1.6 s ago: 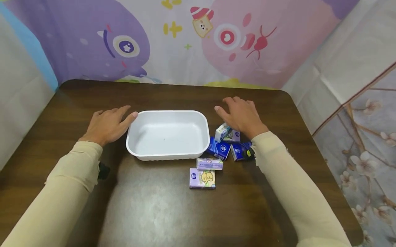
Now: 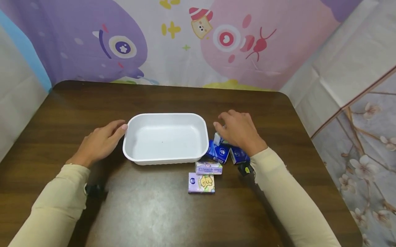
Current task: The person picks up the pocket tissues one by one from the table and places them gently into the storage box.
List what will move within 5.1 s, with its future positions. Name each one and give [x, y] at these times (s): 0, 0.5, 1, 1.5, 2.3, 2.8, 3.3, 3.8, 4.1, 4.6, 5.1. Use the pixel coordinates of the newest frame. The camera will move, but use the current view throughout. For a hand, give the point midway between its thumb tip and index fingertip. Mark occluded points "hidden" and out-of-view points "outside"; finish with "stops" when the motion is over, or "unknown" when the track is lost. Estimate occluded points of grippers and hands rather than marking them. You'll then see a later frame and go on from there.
blue-green patterned tissue pack: [218, 138] [218, 138] [221, 137] [221, 137] [223, 137] [223, 137] [223, 137] [225, 137] stops
left hand: [128, 123] [131, 129] [133, 130] [132, 130] [134, 133] unknown
right hand: [214, 122] [217, 125] [219, 127] [219, 127] [220, 129] [221, 131] [221, 132] [223, 135] [223, 136] [225, 138] [226, 139]

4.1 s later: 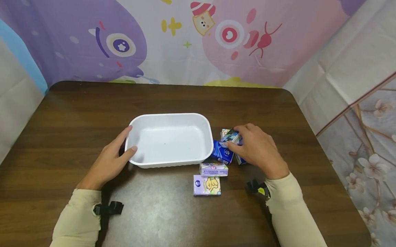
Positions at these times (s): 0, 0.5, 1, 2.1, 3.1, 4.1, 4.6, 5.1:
blue-green patterned tissue pack: [230, 139] [232, 138] [232, 139] [230, 134] [225, 131] [212, 132] [207, 134] [202, 136]
right hand: [228, 137] [229, 139] [230, 139] [228, 135] [223, 132] [212, 135] [206, 136] [203, 139]

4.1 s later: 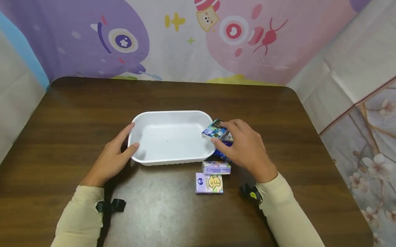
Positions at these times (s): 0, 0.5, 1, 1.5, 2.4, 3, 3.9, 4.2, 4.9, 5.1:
blue-green patterned tissue pack: [215, 130] [210, 132] [205, 134] [202, 138] [197, 142] [197, 145] stops
right hand: [215, 133] [209, 134] [205, 137] [202, 139] [196, 144] [196, 144] [202, 146] [201, 146] [223, 136] [230, 135]

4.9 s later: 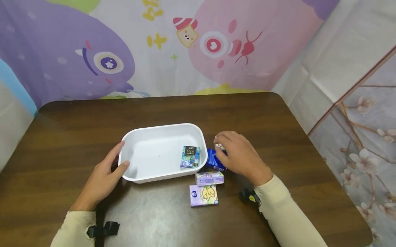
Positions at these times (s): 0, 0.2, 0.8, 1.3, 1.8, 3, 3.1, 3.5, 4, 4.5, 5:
right hand: [212, 145] [219, 144] [223, 146] stops

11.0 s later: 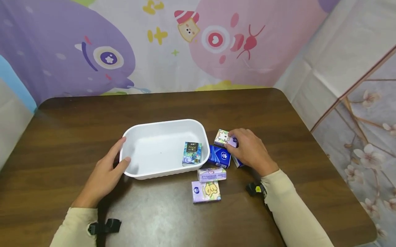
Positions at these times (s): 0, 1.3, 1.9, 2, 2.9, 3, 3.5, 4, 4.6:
purple tissue pack with white cartoon: [226, 139] [225, 137] [225, 136] [225, 136] [223, 134] [223, 132] [217, 128] [205, 131] [194, 144]
right hand: [224, 140] [224, 138] [224, 137] [224, 137] [223, 134] [223, 133] [217, 128] [205, 130] [193, 144]

